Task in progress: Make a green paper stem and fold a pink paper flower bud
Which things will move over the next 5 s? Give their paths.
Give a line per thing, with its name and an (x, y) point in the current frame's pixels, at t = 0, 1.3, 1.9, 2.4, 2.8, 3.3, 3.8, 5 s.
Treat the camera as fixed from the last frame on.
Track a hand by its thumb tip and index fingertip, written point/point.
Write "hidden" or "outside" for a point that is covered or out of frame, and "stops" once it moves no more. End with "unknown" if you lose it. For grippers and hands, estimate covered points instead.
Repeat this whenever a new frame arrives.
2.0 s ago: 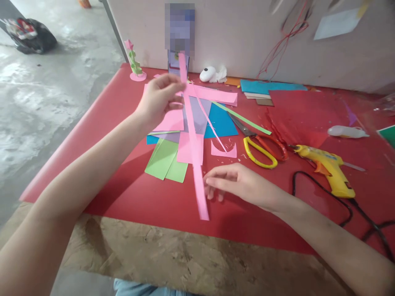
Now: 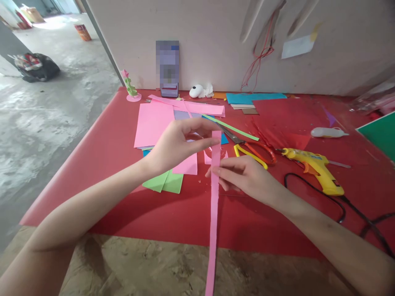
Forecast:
long pink paper strip: (214, 201) (175, 180) (206, 165) (203, 160) (204, 160) (223, 145) (235, 147) (198, 150)
left hand: (219, 139)/(221, 133) (227, 155)/(230, 162) (224, 154)/(223, 156) (226, 144)/(223, 155) (228, 148)/(220, 156) (230, 149)/(223, 153) (229, 158)/(226, 154) (179, 104)/(177, 111)
right hand: (208, 170)/(224, 184) (225, 157)/(231, 155) (220, 162)/(223, 155) (226, 153)/(226, 162) (227, 162)/(224, 164) (225, 157)/(229, 146) (230, 152)/(228, 146) (201, 174)/(198, 186)

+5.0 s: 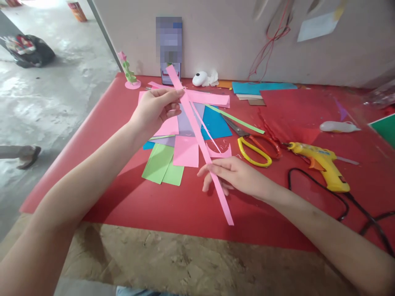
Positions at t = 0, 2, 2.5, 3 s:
long pink paper strip: (201, 141) (206, 101) stops
scissors with yellow and red handles: (250, 140) hidden (236, 166) (235, 167)
left hand: (182, 90)/(179, 98) (213, 101)/(197, 128) (211, 100)/(200, 126) (210, 100)/(198, 127)

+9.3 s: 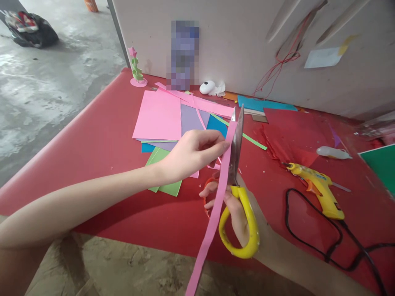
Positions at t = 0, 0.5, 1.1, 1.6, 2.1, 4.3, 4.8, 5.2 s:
long pink paper strip: (218, 206) (205, 195) (197, 166) (211, 172) (231, 150) (227, 145) (223, 132) (213, 120)
scissors with yellow and red handles: (233, 186) (250, 151) (246, 148) (240, 163) (260, 162) hidden hidden hidden
left hand: (226, 143)/(214, 159) (213, 128)/(205, 142) (195, 108)/(194, 118) (206, 110)/(204, 121) (232, 167)/(217, 178) (225, 113)/(203, 143) (228, 117)/(207, 144) (211, 84)/(193, 115)
right hand: (216, 184)/(206, 187) (233, 144)/(241, 163) (231, 154)/(233, 149) (212, 178)/(219, 164) (225, 175)/(232, 160) unknown

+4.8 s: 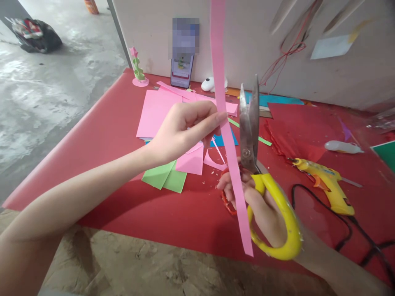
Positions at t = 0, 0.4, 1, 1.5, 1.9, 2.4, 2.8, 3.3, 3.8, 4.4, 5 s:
long pink paper strip: (225, 127) (215, 116) (212, 114) (205, 121) (209, 129) (205, 147) (198, 157) (197, 156) (211, 193) (208, 161) (167, 117)
scissors with yellow and red handles: hidden hidden (252, 180) (249, 156) stops
left hand: (230, 112)/(209, 140) (212, 79)/(195, 111) (213, 79)/(191, 111) (209, 109)/(197, 126) (218, 119)/(200, 133) (202, 110)/(194, 118) (176, 90)/(173, 95) (177, 93)/(174, 92) (223, 118)/(227, 120) (228, 128)/(232, 134) (232, 159)/(226, 167)

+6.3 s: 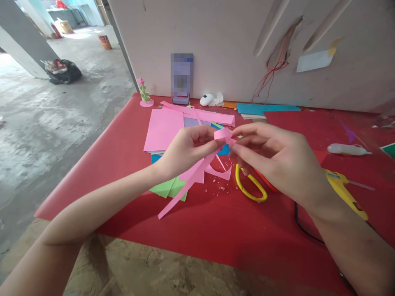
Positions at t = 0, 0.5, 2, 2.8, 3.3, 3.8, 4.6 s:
long pink paper strip: (204, 164) (202, 165) (223, 190) (228, 200) (238, 174) (273, 189) (253, 174)
left hand: (228, 139)/(211, 151) (222, 138)/(220, 153) (229, 142)/(233, 147) (219, 164)/(222, 161) (224, 143)/(216, 143) (220, 153)/(228, 136) (226, 154)/(243, 141)
right hand: (228, 144)/(226, 139) (230, 149)/(231, 158) (220, 155)/(231, 158) (216, 165)/(230, 164) (223, 144)/(222, 143) (234, 141)/(232, 144) (236, 143)/(229, 150)

